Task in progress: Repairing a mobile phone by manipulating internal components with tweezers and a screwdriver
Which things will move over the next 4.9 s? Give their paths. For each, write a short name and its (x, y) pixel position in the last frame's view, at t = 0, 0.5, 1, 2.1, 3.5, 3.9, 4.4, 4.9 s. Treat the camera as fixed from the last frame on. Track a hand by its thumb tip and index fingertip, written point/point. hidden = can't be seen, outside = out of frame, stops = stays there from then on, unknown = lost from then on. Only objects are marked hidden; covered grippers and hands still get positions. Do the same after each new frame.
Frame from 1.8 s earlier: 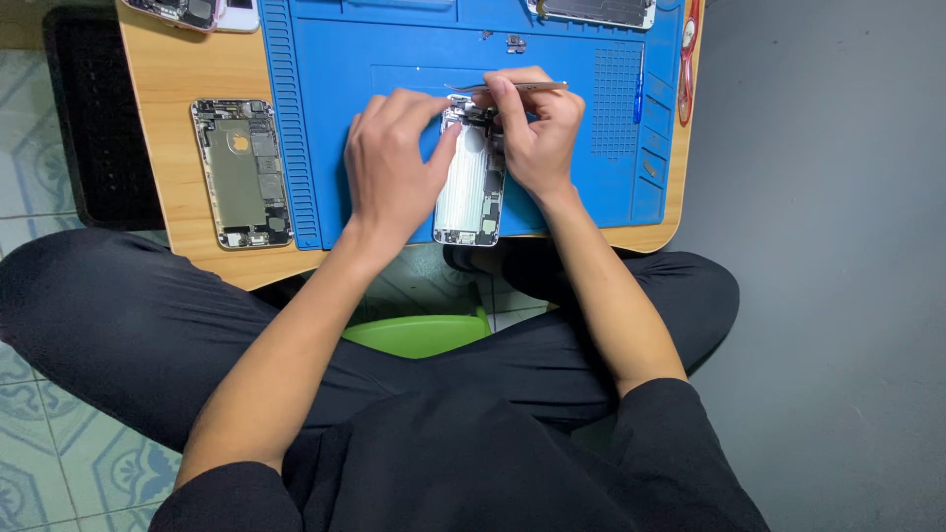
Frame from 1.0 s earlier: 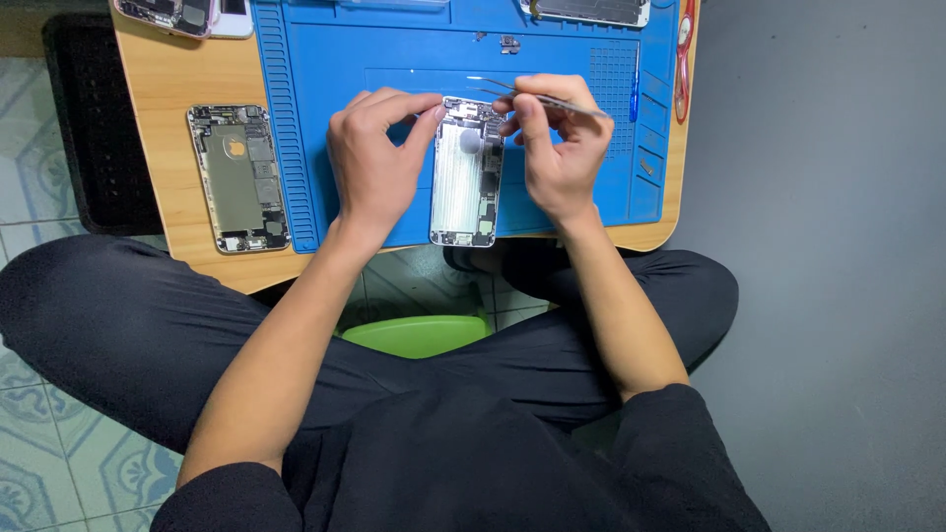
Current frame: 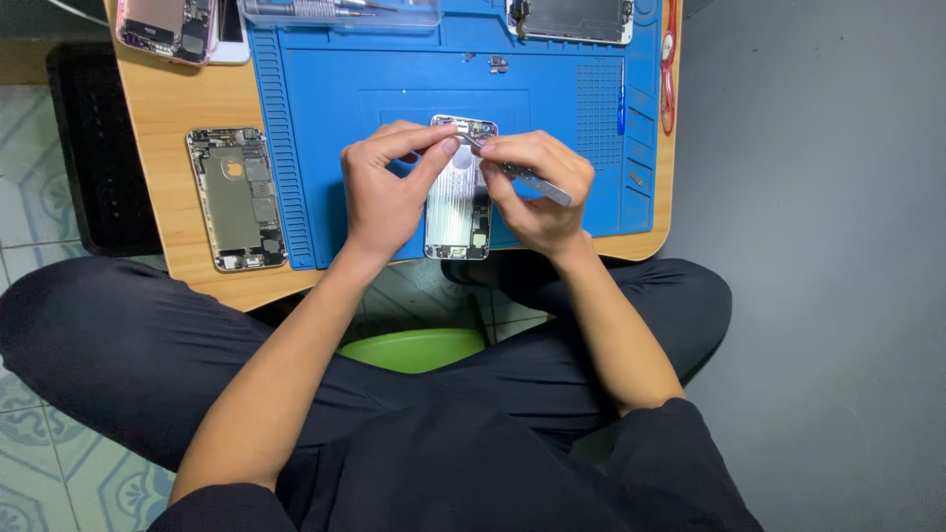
curved metal tweezers: (517, 171) (519, 167) (520, 169) (522, 172) (519, 142) (513, 145) stops
left hand: (452, 139)/(459, 127) (458, 137)/(456, 123) (454, 134)/(454, 130) (451, 137)/(453, 136) (436, 166)/(450, 132) stops
right hand: (484, 157)/(480, 158) (485, 152)/(484, 156) (484, 151)/(485, 155) (486, 155)/(483, 158) (495, 133)/(488, 139) (491, 135)/(485, 140) stops

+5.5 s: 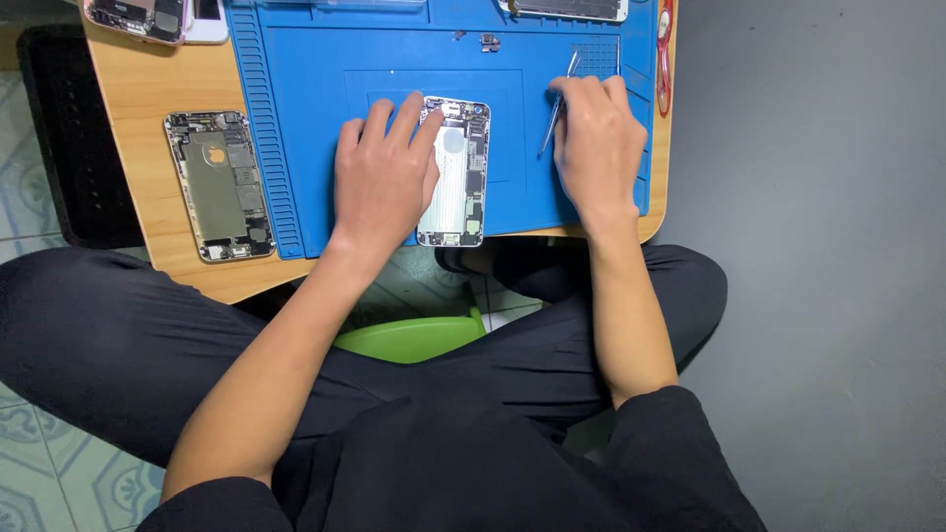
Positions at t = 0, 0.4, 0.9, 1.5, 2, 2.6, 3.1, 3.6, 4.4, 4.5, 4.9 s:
small blue screwdriver: (618, 62) (618, 62) (611, 83) (557, 89) (478, 101) (469, 106) (455, 103) (438, 97) (442, 99) (442, 110) (446, 109)
right hand: (577, 110)/(554, 89) (572, 109)/(556, 85) (605, 91)/(610, 103) (530, 86)/(530, 86) (474, 94)/(469, 101) (464, 98)/(463, 104) (451, 97)/(449, 82) (459, 93)/(453, 61) (460, 89)/(454, 67) (449, 98)/(453, 83) (454, 92)/(458, 82)

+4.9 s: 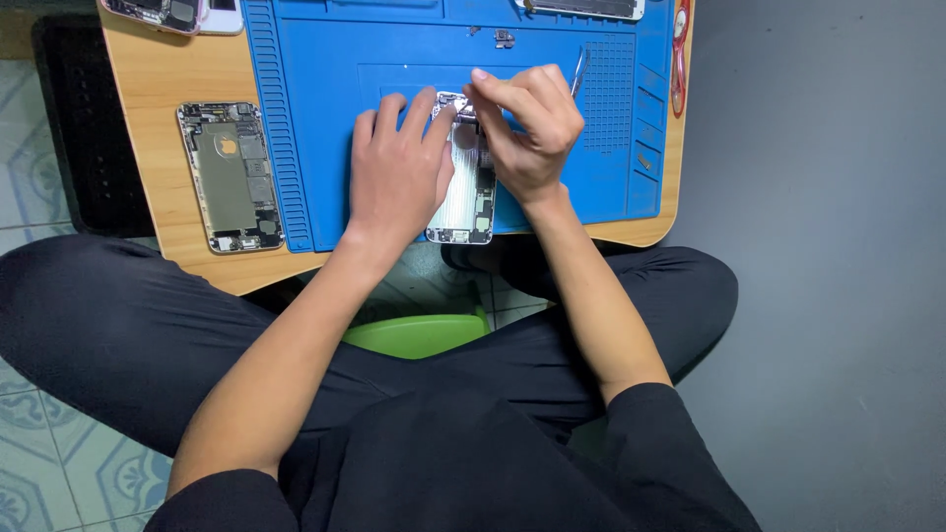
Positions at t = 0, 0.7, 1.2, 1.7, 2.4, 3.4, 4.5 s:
small blue screwdriver: (476, 93) (474, 86) (497, 85) (478, 108) (477, 112) (450, 65) (517, 102)
left hand: (447, 144)/(451, 106) (450, 143)/(450, 111) (451, 143)/(447, 113) (451, 147)/(446, 113) (452, 144)/(446, 112) (453, 157)/(446, 118) (456, 125)/(459, 101)
right hand: (469, 85)/(474, 75) (470, 89)/(471, 68) (504, 82)/(481, 68) (463, 108)/(461, 112) (461, 111)/(460, 112) (457, 72)/(449, 58) (523, 91)/(512, 94)

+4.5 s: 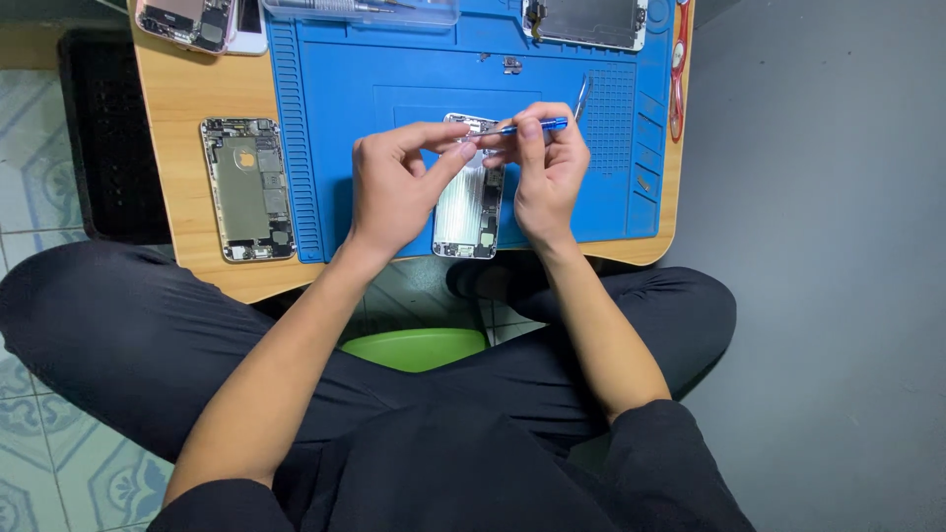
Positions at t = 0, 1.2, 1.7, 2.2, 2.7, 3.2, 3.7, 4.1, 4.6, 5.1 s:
small blue screwdriver: (523, 129) (531, 136) (528, 139) (528, 138) (516, 114) (486, 116) (481, 118) (467, 107) stops
left hand: (465, 148)/(468, 126) (473, 150)/(478, 134) (473, 151)/(476, 134) (475, 152)/(475, 129) (454, 175)/(435, 136) (458, 176)/(448, 145) stops
right hand: (529, 118)/(519, 120) (535, 126)/(522, 131) (531, 127)/(520, 133) (526, 127)/(516, 135) (503, 108)/(498, 114) (475, 112)/(476, 115) (468, 114)/(471, 119) (449, 105)/(459, 64) (455, 105)/(459, 87) (469, 101)/(460, 74)

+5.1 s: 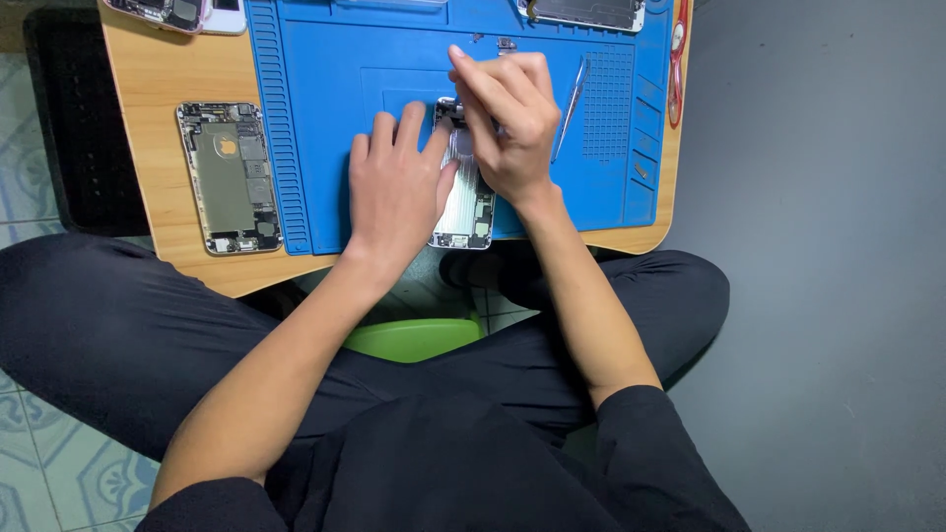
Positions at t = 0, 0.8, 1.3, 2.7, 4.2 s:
curved metal tweezers: (569, 108) (569, 108) (569, 108) (569, 108) (529, 65)
small blue screwdriver: (458, 89) (460, 95) (464, 91) (622, 90) (617, 96)
left hand: (455, 163)/(444, 127) (454, 164)/(441, 132) (454, 163)/(441, 131) (461, 152)/(450, 111) (474, 176)/(475, 125)
right hand: (463, 81)/(454, 50) (456, 84)/(457, 69) (460, 87)/(460, 63) (571, 87)/(587, 112) (514, 54)/(509, 51)

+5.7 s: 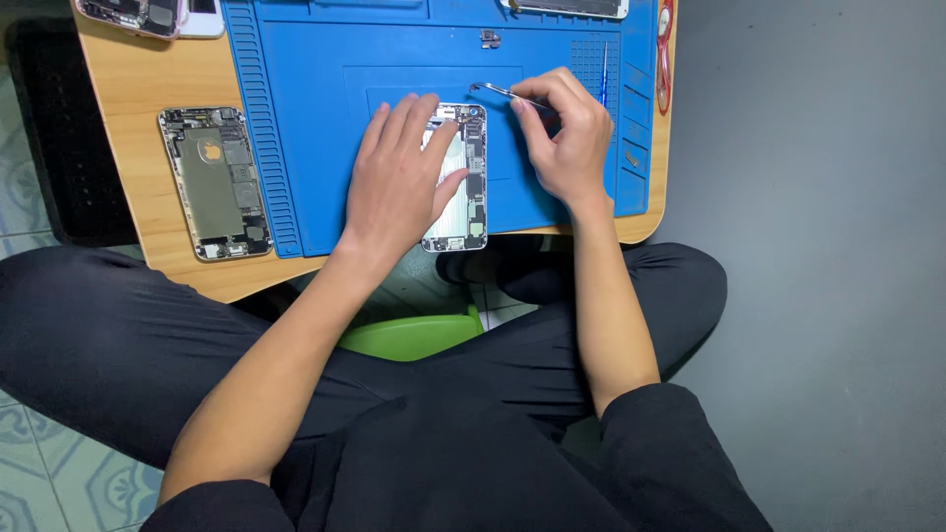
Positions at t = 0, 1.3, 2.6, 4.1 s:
curved metal tweezers: (526, 100) (519, 117) (525, 103) (548, 79)
tiny dark metal bracket: (475, 87) (475, 110) hidden hidden
right hand: (518, 95)/(513, 98) (504, 108)/(498, 111) (515, 100)/(514, 87) (538, 79)/(526, 79)

